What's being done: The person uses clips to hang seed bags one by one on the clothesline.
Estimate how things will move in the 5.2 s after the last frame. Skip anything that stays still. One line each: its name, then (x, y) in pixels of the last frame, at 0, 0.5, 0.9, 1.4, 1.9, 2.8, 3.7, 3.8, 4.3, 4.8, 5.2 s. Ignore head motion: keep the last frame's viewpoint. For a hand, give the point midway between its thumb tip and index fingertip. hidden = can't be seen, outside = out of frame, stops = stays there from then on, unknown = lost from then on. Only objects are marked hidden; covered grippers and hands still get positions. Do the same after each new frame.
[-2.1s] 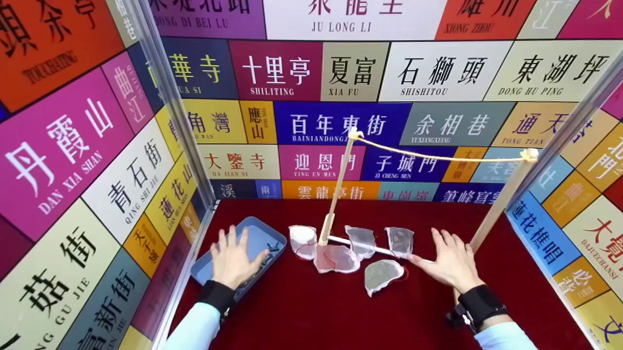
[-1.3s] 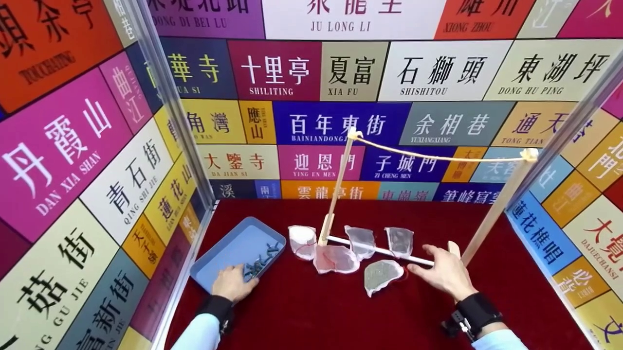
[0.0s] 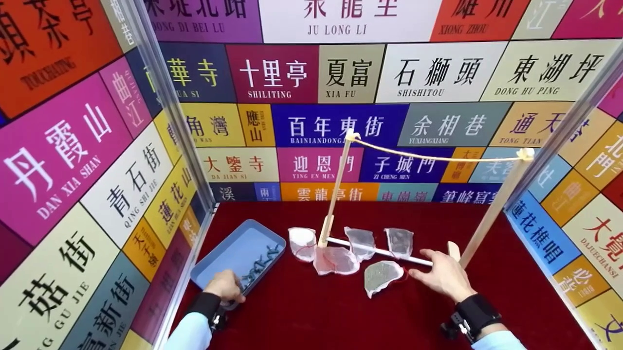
mesh bag of white seeds: (303, 243) (303, 243) (303, 243) (303, 243) (303, 243) (303, 243) (302, 240) (302, 238) (301, 232) (319, 226) (346, 199)
teal clip: hidden hidden (256, 255) (291, 244) (329, 255) (356, 256) (362, 258) (363, 258) (366, 256) (373, 231) (374, 173)
left hand: (249, 289) (241, 275) (265, 258) (303, 248) (342, 261) (320, 248) (311, 264) (310, 259) (309, 226) (325, 207) (354, 178)
right hand: (421, 256) (417, 256) (405, 252) (374, 251) (350, 254) (368, 254) (378, 258) (378, 258) (381, 257) (390, 234) (401, 178)

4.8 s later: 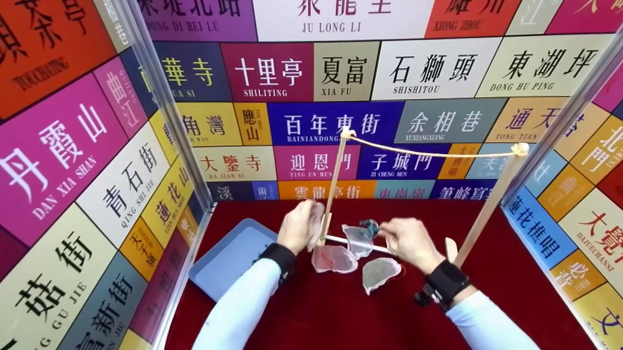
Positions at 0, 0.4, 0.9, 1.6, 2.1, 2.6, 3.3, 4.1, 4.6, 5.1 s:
mesh bag of white seeds: (316, 224) (342, 197) (352, 169) (354, 170) (356, 177) stops
teal clip: (370, 228) (371, 171) (378, 148) (367, 152) (360, 160) stops
left hand: (322, 204) (350, 175) (357, 148) (366, 146) (342, 148) (277, 170) (262, 239) (262, 262) (258, 257) (271, 243)
right hand: (387, 230) (397, 175) (399, 145) (381, 150) (389, 170) (401, 195) (406, 219) (403, 234) (402, 237) (398, 238)

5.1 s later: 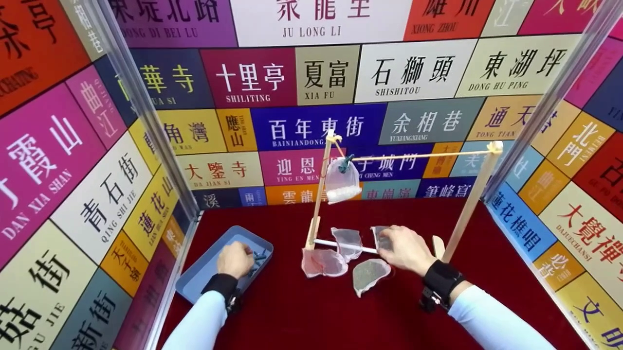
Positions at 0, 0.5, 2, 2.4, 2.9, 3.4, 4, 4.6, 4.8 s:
mesh bag of pink seeds: (324, 262) (324, 262) (324, 262) (331, 263) (329, 261) (328, 254) (365, 217) (357, 178) (358, 178)
teal clip: (250, 253) (279, 246) (349, 238) (356, 244) (359, 246) (366, 222) (387, 159) (381, 161) (376, 160)
left hand: (259, 250) (287, 232) (329, 244) (325, 257) (321, 263) (324, 256) (361, 224) (360, 187) (359, 188)
right hand: (386, 238) (375, 244) (365, 242) (371, 246) (373, 247) (382, 222) (410, 158) (399, 155) (394, 154)

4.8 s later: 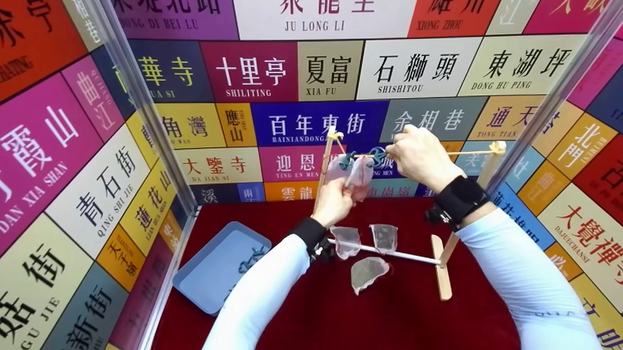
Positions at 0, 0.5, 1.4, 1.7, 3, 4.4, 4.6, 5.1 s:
teal clip: (377, 157) (373, 163) (370, 170) stops
teal clip: hidden hidden hidden hidden hidden (295, 255) (315, 248) (349, 243)
left hand: (359, 186) (361, 182) (311, 201) (268, 226) unknown
right hand: (396, 152) (386, 163) (396, 197) (402, 210) (402, 235) (382, 247) (372, 249) (359, 248)

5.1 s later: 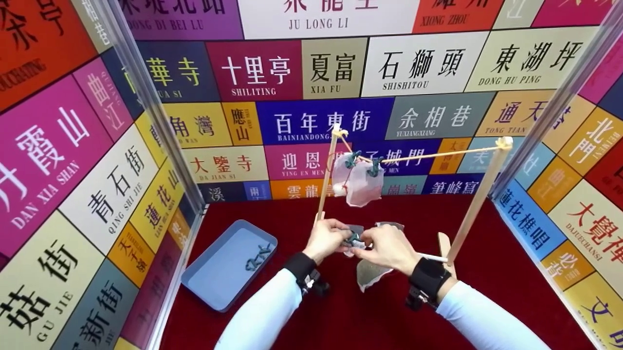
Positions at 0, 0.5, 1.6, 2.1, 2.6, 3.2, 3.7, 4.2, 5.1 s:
mesh bag of green seeds: (371, 273) (371, 273) (377, 272) (378, 260) (391, 225) (385, 189) (386, 184) (385, 197) (389, 197)
teal clip: (354, 240) (374, 236) (390, 237) (406, 196) (418, 159) (406, 173) (398, 170) (398, 180) (396, 179)
left hand: (356, 227) (359, 243) (369, 275) (373, 256) (382, 219) (374, 190) (376, 186) (372, 198) (264, 244)
right hand: (364, 245) (393, 242) (412, 243) (431, 203) (444, 163) (432, 171) (419, 169) (418, 178) (422, 230)

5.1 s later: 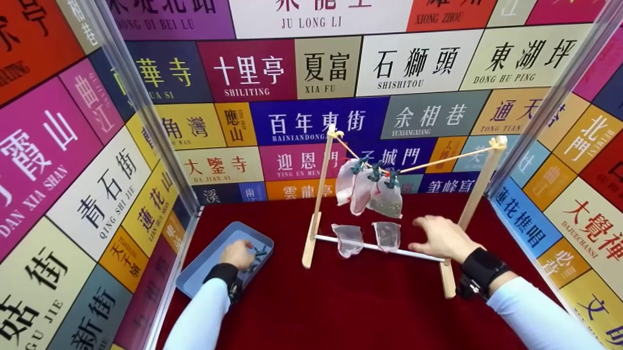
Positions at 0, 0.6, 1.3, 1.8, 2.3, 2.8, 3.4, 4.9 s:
translucent mesh seed bag: (348, 239) (348, 239) (348, 239) (348, 239) (348, 239) (348, 239) (346, 233) (391, 203)
teal clip: hidden hidden (266, 238) (314, 236) (358, 242) (375, 247) (384, 249) (420, 179)
left hand: (260, 246) (254, 262) (278, 232) (329, 232) (369, 238) (344, 240) (356, 237) (412, 180)
right hand: (418, 230) (417, 234) (406, 244) (379, 248) (367, 243) (390, 248) (398, 248) (437, 171)

